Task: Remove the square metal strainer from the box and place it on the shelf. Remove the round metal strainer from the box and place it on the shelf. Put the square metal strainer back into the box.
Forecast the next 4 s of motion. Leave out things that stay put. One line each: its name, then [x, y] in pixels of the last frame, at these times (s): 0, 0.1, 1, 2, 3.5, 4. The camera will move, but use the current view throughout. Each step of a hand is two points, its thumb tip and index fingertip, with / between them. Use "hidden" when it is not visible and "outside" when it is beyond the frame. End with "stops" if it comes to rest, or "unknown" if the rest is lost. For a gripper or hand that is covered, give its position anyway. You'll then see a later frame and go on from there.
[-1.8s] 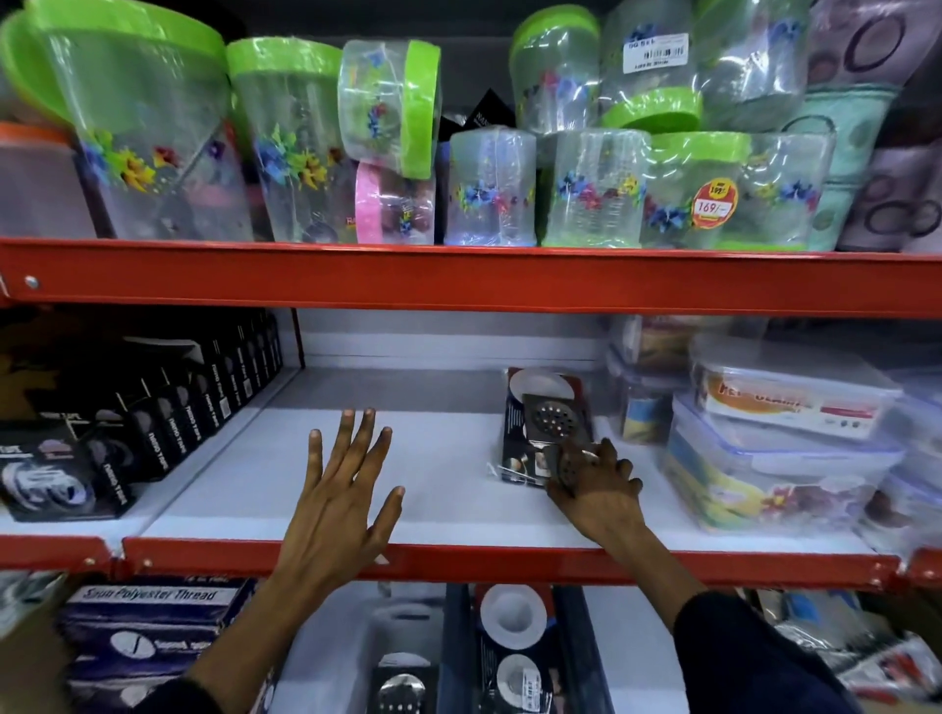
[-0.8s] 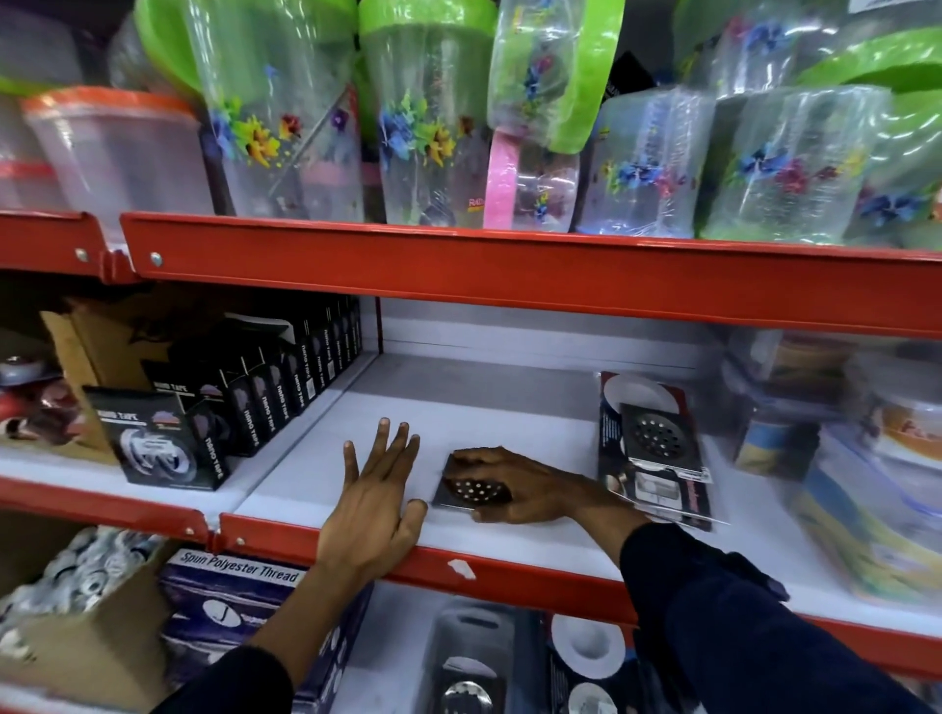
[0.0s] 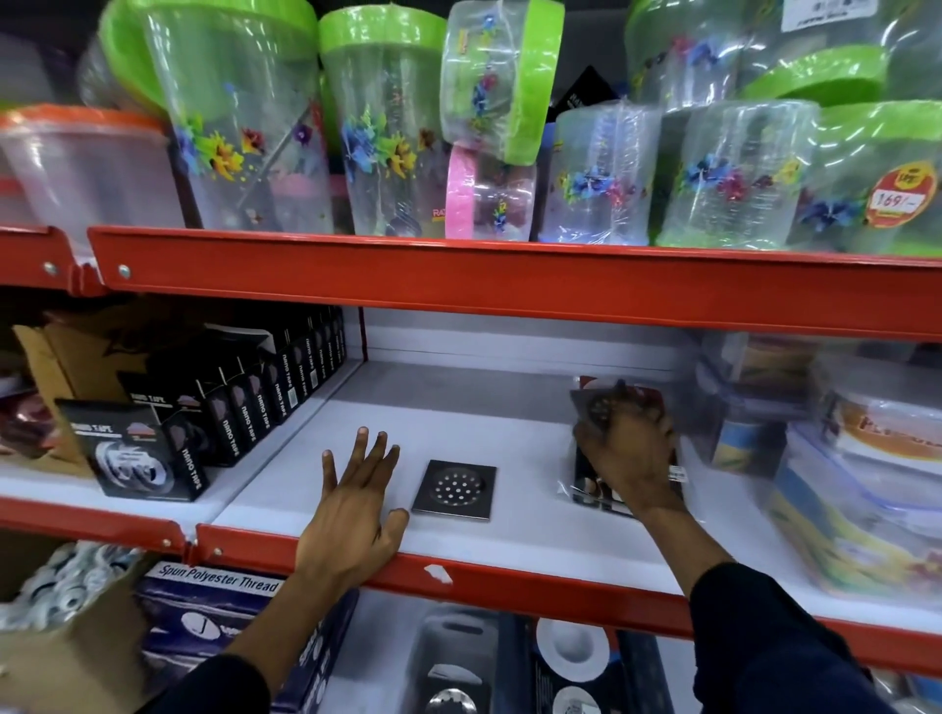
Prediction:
square metal strainer: [603, 408] [534, 414] [456, 486] [456, 486] [464, 502] [448, 696]
packet of round strainers: [624, 446] [624, 446] [624, 446] [638, 480] [639, 489] [639, 489]
left hand: [397, 507]/[392, 443] [397, 508]/[392, 443] [402, 514]/[398, 445] [604, 558]/[596, 500] [386, 491]/[388, 437] [388, 497]/[388, 445]
right hand: [579, 425]/[601, 405] [521, 441]/[532, 394] [489, 490]/[501, 414] [678, 573]/[674, 524] [457, 563]/[476, 449] outside/[454, 647]

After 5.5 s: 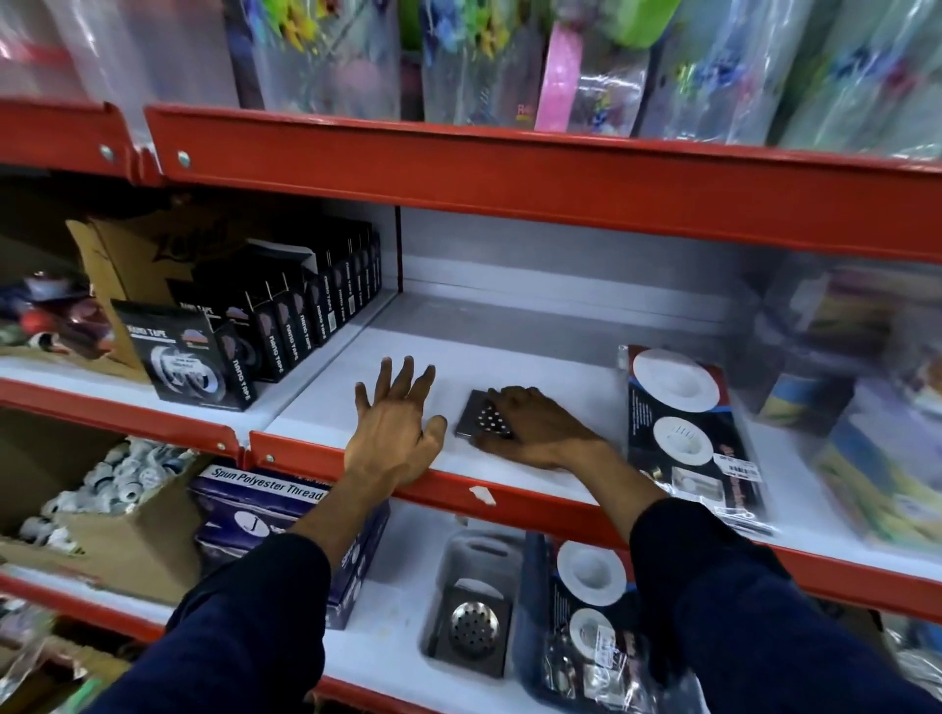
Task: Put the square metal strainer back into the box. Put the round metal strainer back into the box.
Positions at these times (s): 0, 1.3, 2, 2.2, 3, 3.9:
square metal strainer: [487, 418] [462, 617] [477, 629] stops
packet of round strainers: [686, 434] [686, 434] [686, 434] [686, 434] [687, 436] [631, 692]
left hand: [433, 418]/[427, 364] [426, 418]/[431, 371] [436, 421]/[440, 378] [446, 434]/[447, 385] [642, 456]/[622, 429] outside
right hand: [473, 440]/[491, 394] [448, 649]/[471, 586] [511, 506]/[507, 464] [565, 458]/[585, 395] [758, 458]/[754, 470] outside

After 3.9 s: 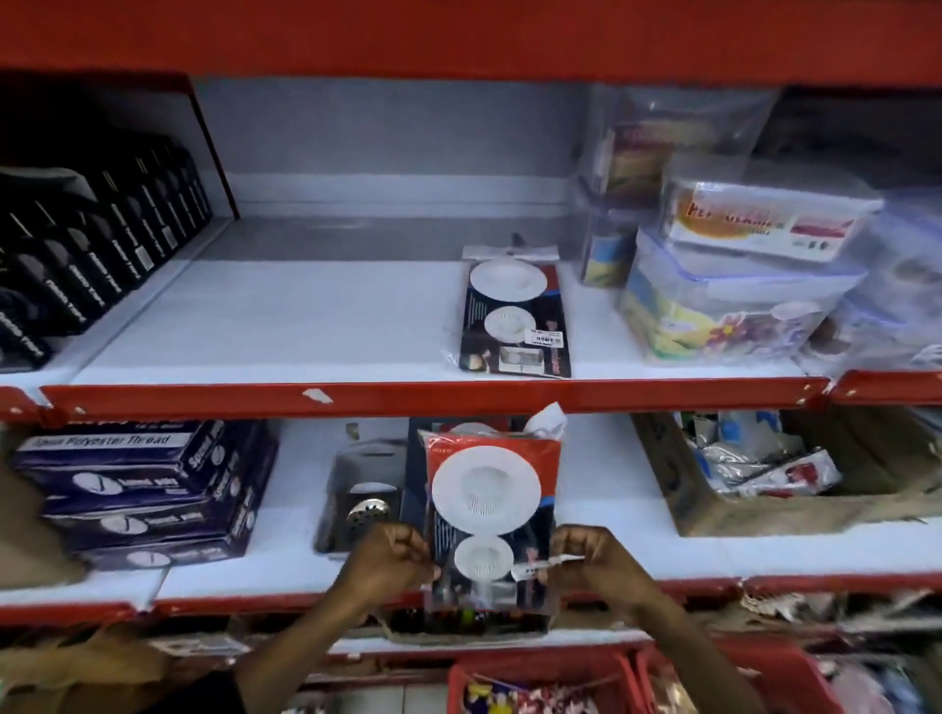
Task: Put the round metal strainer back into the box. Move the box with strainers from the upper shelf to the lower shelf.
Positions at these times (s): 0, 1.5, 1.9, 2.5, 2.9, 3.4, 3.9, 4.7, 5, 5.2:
packet of round strainers: [487, 527] [478, 488] [478, 488] hidden hidden hidden hidden hidden hidden hidden
packet of round strainers: [512, 315] [512, 315] [508, 307] [494, 471] [493, 549] [481, 489] [474, 485] stops
left hand: [440, 584]/[422, 566] [484, 327]/[462, 312] [460, 320]/[452, 302] [434, 516]/[418, 507] [445, 609]/[435, 581] [448, 502]/[438, 486] [381, 500]/[394, 472] [382, 533]/[389, 501] [375, 534]/[391, 504] [375, 541]/[390, 504]
right hand: [540, 583]/[550, 567] [522, 332]/[545, 304] [560, 317]/[561, 295] [544, 526]/[546, 510] [544, 608]/[542, 581] [527, 511]/[523, 496] [471, 525]/[469, 470] [486, 527]/[466, 476] [485, 531]/[460, 487] [480, 534]/[463, 494]

